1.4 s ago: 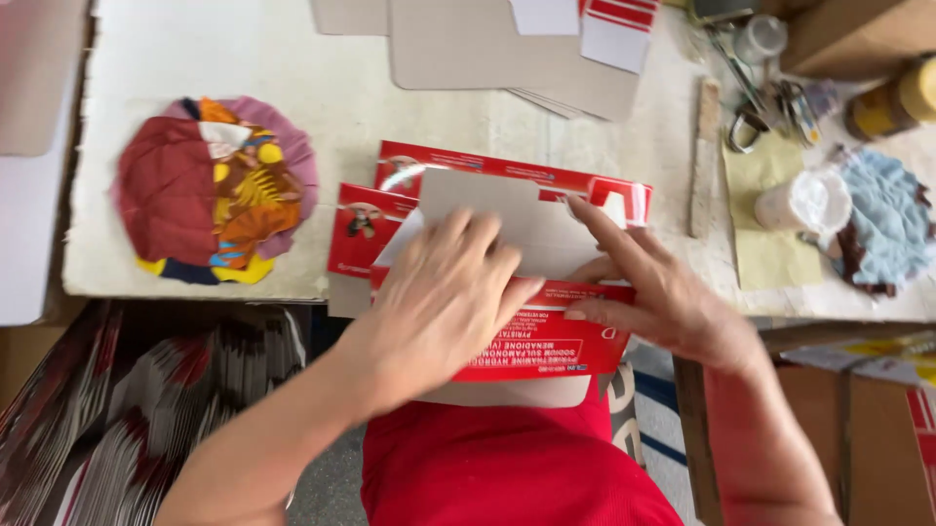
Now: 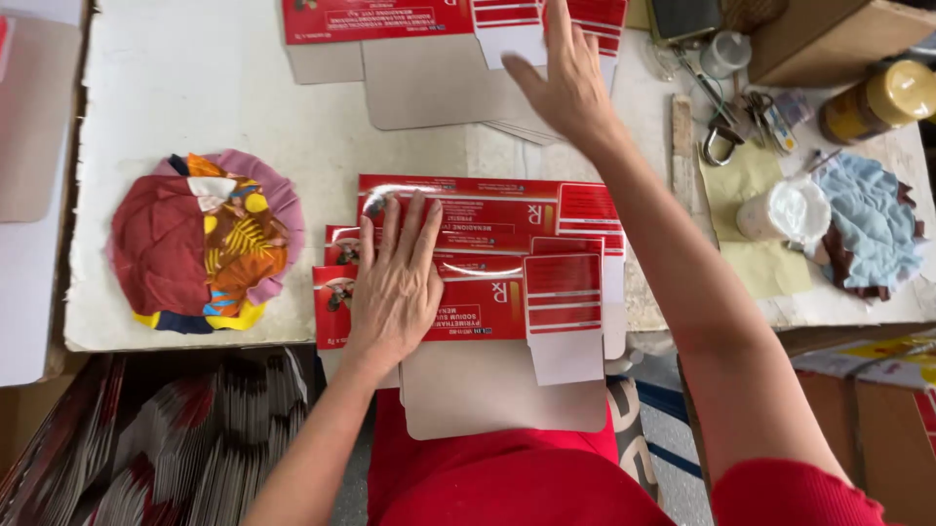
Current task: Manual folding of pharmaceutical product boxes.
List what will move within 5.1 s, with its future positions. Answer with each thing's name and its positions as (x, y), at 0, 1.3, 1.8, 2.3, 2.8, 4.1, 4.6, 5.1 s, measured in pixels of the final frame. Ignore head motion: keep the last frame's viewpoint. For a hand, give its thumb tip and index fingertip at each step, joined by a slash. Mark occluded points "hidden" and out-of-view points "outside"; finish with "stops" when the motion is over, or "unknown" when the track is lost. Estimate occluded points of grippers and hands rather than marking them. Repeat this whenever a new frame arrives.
red and white medicine carton: (468, 324) (346, 284) stops
red and white medicine carton: (431, 32) (464, 298) (457, 322) (489, 315) (471, 304) (479, 298) stops
left hand: (430, 268)/(433, 203) (328, 241)/(320, 183) (326, 239)/(354, 223) (357, 260)/(372, 275) (393, 285)/(344, 226) (452, 321)/(385, 248) (449, 313)/(379, 274) (449, 315)/(380, 276)
right hand: (508, 64)/outside (562, 229)/(586, 138) (586, 202)/(616, 138) (634, 236)/(654, 184) (528, 281)/(595, 200) (636, 229)/(617, 217) (618, 223)/(606, 204) (458, 273)/(410, 255)

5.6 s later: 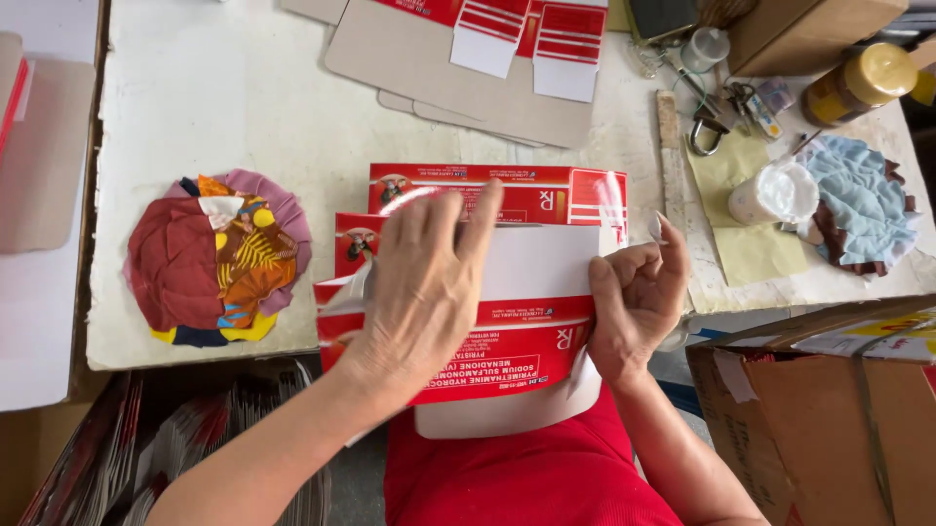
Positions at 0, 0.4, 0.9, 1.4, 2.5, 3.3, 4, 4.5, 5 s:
red and white medicine carton: (475, 329) (487, 342) (508, 333) (506, 332) (503, 336) (489, 344) (465, 315) (462, 312) (508, 411)
red and white medicine carton: (417, 32) (417, 32) (417, 32) (417, 32) (417, 32) (417, 32) (417, 32) (403, 14) (448, 269)
left hand: (469, 243)/(489, 178) (476, 255)/(477, 219) (530, 342)/(506, 336) (531, 327)/(505, 333) (522, 329)/(495, 322) (492, 324)/(475, 327) (458, 287)/(454, 234) (458, 292)/(448, 240) (411, 320)/(404, 298)
right hand: (594, 264)/(661, 224) (553, 331)/(595, 238) (497, 283)/(456, 165) (478, 270)/(435, 173) (525, 263)/(492, 159) (605, 250)/(620, 175) (472, 77)/outside (497, 20)/outside (560, 245)/(595, 130)

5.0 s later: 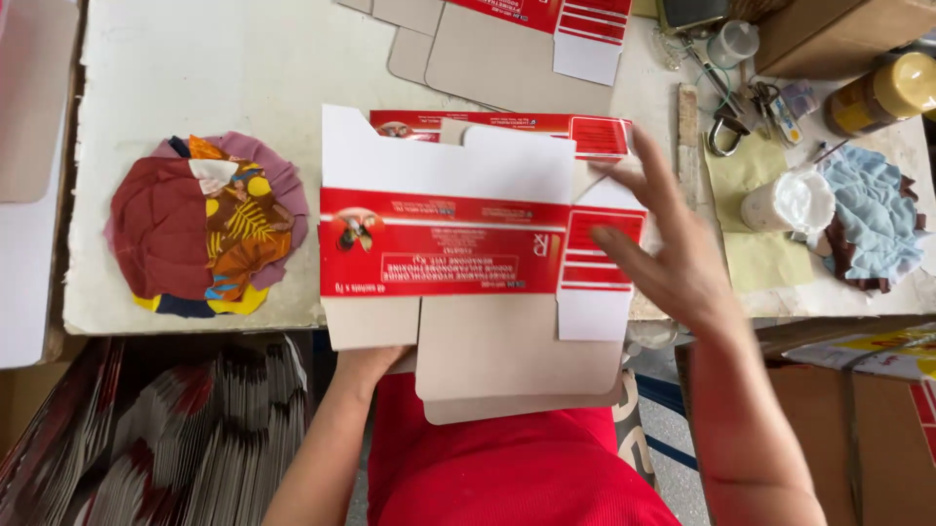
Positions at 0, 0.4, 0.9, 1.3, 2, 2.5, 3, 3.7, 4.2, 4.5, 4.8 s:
red and white medicine carton: (475, 260) (451, 286) (491, 313) (463, 316) (470, 303) (488, 287) (489, 294) (483, 296) (483, 293) (473, 302) (471, 323)
left hand: (420, 306)/(414, 283) (296, 277)/(312, 245) (385, 293)/(403, 254) (339, 301)/(353, 271) (349, 279)/(313, 218) (422, 272)/(391, 209) (472, 309)/(382, 233) (470, 303)/(387, 255) (470, 294)/(394, 264) (484, 314)/(457, 244) (466, 241)/(509, 175)
right hand: (591, 244)/(646, 127) (521, 224)/(567, 133) (651, 209)/(707, 174) (630, 247)/(634, 174) (541, 271)/(614, 182) (547, 261)/(634, 187) (656, 221)/(662, 181) (670, 205)/(662, 186) (464, 265)/(398, 244) (579, 259)/(641, 199) (609, 256)/(699, 211)

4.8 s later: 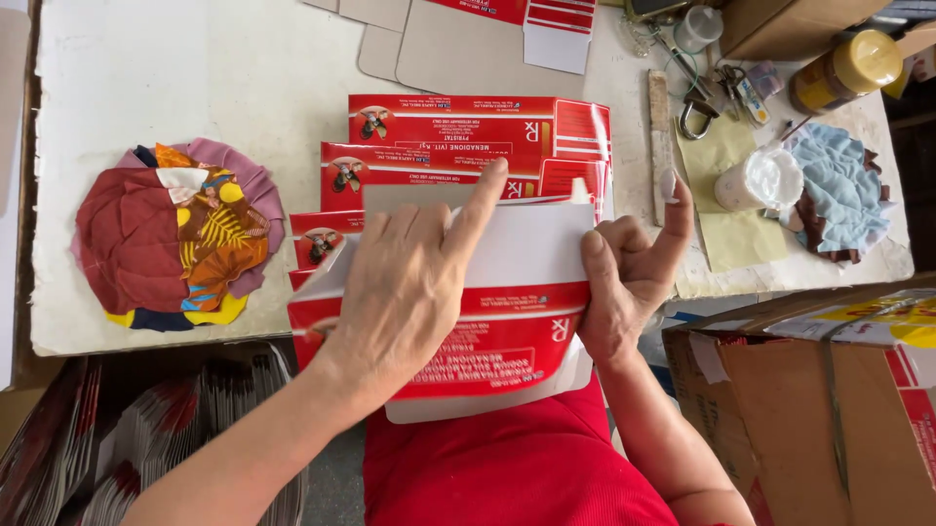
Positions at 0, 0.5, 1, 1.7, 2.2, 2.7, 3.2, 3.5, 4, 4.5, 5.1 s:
red and white medicine carton: (450, 310) (465, 309) (509, 315) (457, 304) (455, 296) stops
red and white medicine carton: (490, 32) (490, 32) (490, 32) (490, 32) (482, 25) (544, 44) (453, 285) (450, 289) (478, 298) (447, 280) (480, 272)
left hand: (440, 228)/(478, 157) (496, 330)/(466, 309) (553, 326)/(523, 325) (433, 250)/(417, 219) (426, 250)/(433, 190) (406, 232)/(396, 179) (273, 216)/(327, 184) (298, 234)/(319, 189) (344, 248)/(378, 253) (342, 246)/(290, 175) (453, 290)/(361, 219)
right hand: (586, 234)/(671, 185) (537, 310)/(540, 165) (502, 248)/(434, 167) (549, 211)/(579, 143) (535, 39)/outside outside (526, 209)/(546, 116) (552, 172)/(595, 84) (613, 211)/(638, 158) (510, 250)/(585, 159) (585, 222)/(642, 151)

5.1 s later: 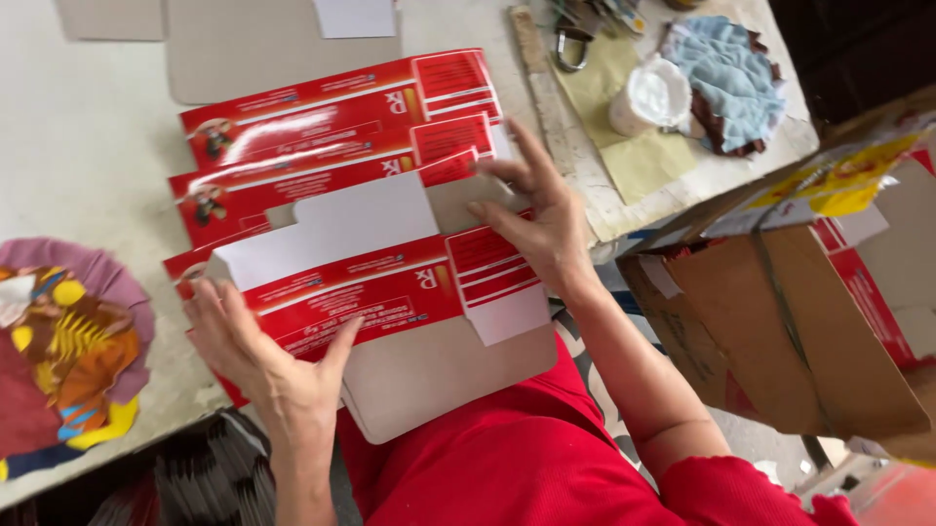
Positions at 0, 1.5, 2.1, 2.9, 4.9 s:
red and white medicine carton: (383, 300) (378, 310) (361, 319) (331, 367) (363, 310)
red and white medicine carton: (278, 37) (278, 37) (278, 37) (278, 37) (269, 15)
left hand: (367, 321)/(228, 288) (364, 321)/(261, 317) (360, 328)/(254, 329) (348, 337)/(332, 310) (367, 259)/(309, 204)
right hand: (480, 210)/(514, 119) (483, 180)/(454, 176) (402, 236)/(357, 201) (438, 346)/(395, 219) outside

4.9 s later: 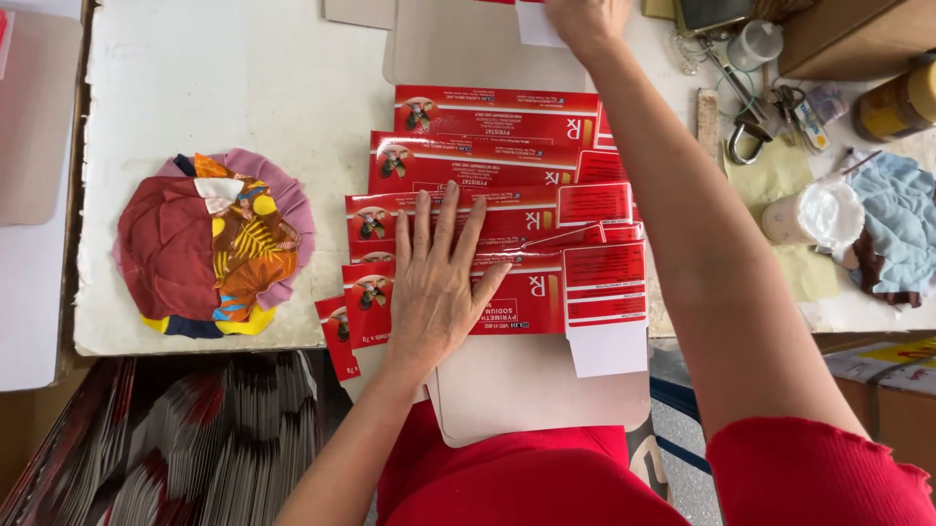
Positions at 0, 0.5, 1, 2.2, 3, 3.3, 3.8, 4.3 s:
red and white medicine carton: (490, 32) (498, 25) hidden (551, 337) (470, 340) (493, 328) (523, 310) (512, 307)
left hand: (511, 266)/(482, 201) (487, 249)/(481, 196) (468, 240)/(457, 186) (421, 277)/(438, 291) (307, 301)/(331, 257) (404, 282)/(373, 227) (508, 327)/(430, 251) (502, 323)/(431, 249)
right hand: (518, 22)/outside (531, 11)/outside (615, 20)/outside (713, 217)/(741, 161) (576, 311)/(670, 191) (554, 303)/(650, 212) (720, 262)/(780, 200) (777, 258)/(798, 213)

